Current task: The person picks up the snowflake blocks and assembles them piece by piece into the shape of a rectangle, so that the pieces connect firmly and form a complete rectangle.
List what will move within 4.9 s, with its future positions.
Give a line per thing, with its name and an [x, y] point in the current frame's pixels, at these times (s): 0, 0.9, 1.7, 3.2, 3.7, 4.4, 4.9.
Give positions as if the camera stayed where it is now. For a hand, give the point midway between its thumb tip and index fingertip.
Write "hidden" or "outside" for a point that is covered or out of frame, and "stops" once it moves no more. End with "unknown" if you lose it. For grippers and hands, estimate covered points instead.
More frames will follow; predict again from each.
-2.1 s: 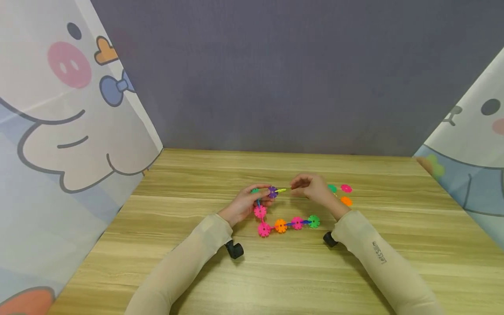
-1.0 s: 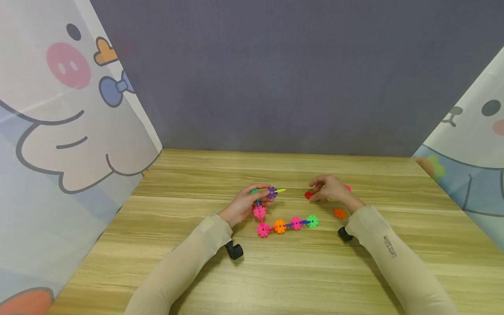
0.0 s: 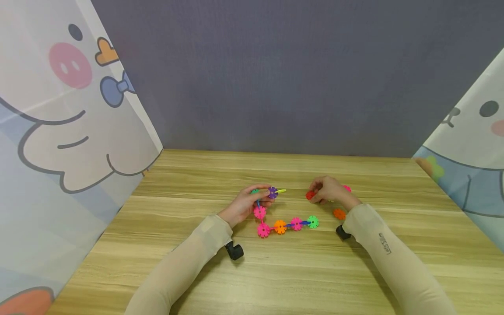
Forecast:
multicolored snowflake block assembly: [261, 214] [260, 213] [260, 214] [260, 214] [258, 214] [261, 220] [261, 227]
red snowflake block: [310, 195] [304, 197] [292, 193] [288, 193] [287, 193] [285, 190] [279, 193]
right hand: [312, 200] [307, 196] [296, 192] [291, 192] [288, 193] [289, 189] [295, 189]

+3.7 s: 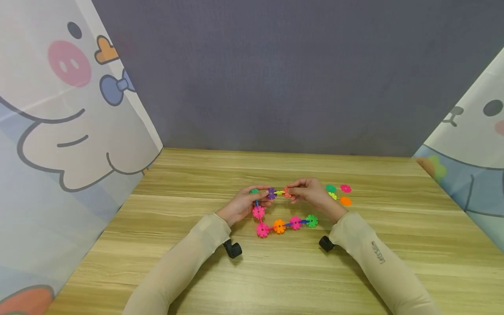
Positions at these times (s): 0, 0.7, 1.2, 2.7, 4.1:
multicolored snowflake block assembly: [258, 213] [261, 219] [261, 226] stops
red snowflake block: [287, 192] [285, 190] [279, 192] stops
right hand: [288, 192] [289, 188] [295, 188] [333, 186] [331, 191]

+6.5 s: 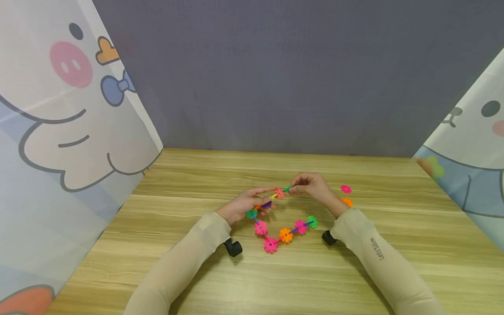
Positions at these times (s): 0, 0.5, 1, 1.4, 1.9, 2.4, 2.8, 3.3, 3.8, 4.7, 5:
red snowflake block: [280, 193] [278, 194] [279, 194] [279, 195] [272, 193] [268, 192] [265, 192] [264, 193] [265, 195] stops
teal green snowflake block: [287, 189] [285, 189] [286, 189] [286, 190] [279, 187] [274, 186] stops
orange snowflake block: [339, 213] [339, 213] [339, 213] [339, 213] [339, 213] [339, 213] [338, 213] [339, 214] [341, 213] [330, 208] [319, 203]
left hand: [274, 195] [273, 196] [275, 195] [277, 196] [272, 194] [267, 193] [264, 193] [264, 191] [267, 188] stops
right hand: [292, 190] [289, 190] [289, 190] [293, 190] [316, 193] [332, 204] [339, 213] [342, 216] [344, 220] [332, 208] [320, 200]

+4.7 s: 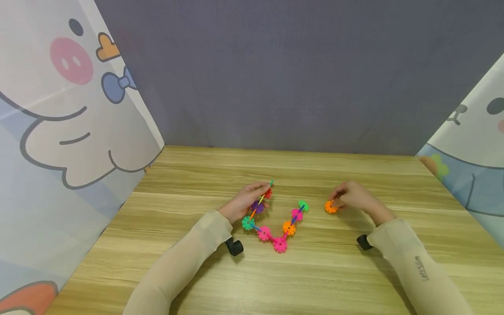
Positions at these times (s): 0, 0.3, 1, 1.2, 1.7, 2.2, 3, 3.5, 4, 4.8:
red snowflake block: [268, 193] [269, 194] [270, 196] [270, 196] [270, 195] [270, 197] [271, 198] [271, 199] [272, 200] [272, 205]
orange snowflake block: [332, 207] [320, 201] [300, 191] [295, 188] [284, 180] [282, 180] [281, 182] [281, 183] [281, 186] [280, 190]
right hand: [333, 206] [322, 199] [301, 190] [296, 185] [286, 177] [283, 175] [282, 178] [281, 181] [282, 184] [280, 188]

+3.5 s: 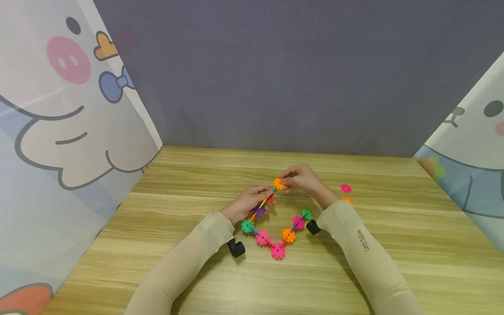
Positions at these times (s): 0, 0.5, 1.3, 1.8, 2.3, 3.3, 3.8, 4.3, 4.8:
multicolored snowflake block assembly: [263, 239] [262, 239] [264, 244] [264, 245] [266, 244] [269, 241] stops
red snowflake block: [270, 199] [270, 201] [271, 206] [267, 206] [263, 205] [260, 203] [262, 203] stops
orange snowflake block: [280, 184] [280, 186] [279, 191] [274, 191] [269, 189] stops
yellow snowflake block: [331, 204] [331, 204] [331, 204] [331, 204] [331, 204] [332, 202] [328, 202] [315, 195] [297, 193]
left hand: [274, 192] [276, 194] [277, 194] [272, 191] [268, 189] [263, 188] [265, 188] stops
right hand: [280, 181] [280, 184] [279, 189] [298, 187] [325, 197] [334, 207] [331, 205] [319, 198] [302, 195]

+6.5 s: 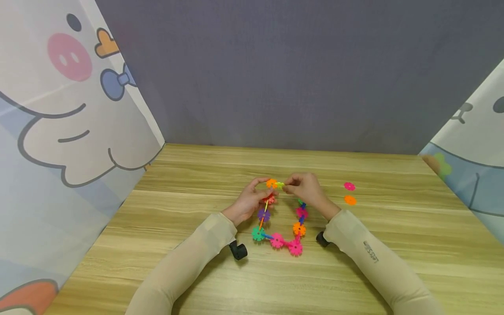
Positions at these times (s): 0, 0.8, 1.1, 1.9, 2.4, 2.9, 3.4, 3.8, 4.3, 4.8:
orange snowflake block: [350, 200] [350, 200] [350, 200] [350, 200] [350, 199] [351, 199] [352, 199] [347, 200] [330, 198] [318, 196]
right hand: [284, 189] [295, 186] [308, 185] [340, 192] [352, 200] [355, 203] [357, 204] [351, 203] [335, 198] [323, 196]

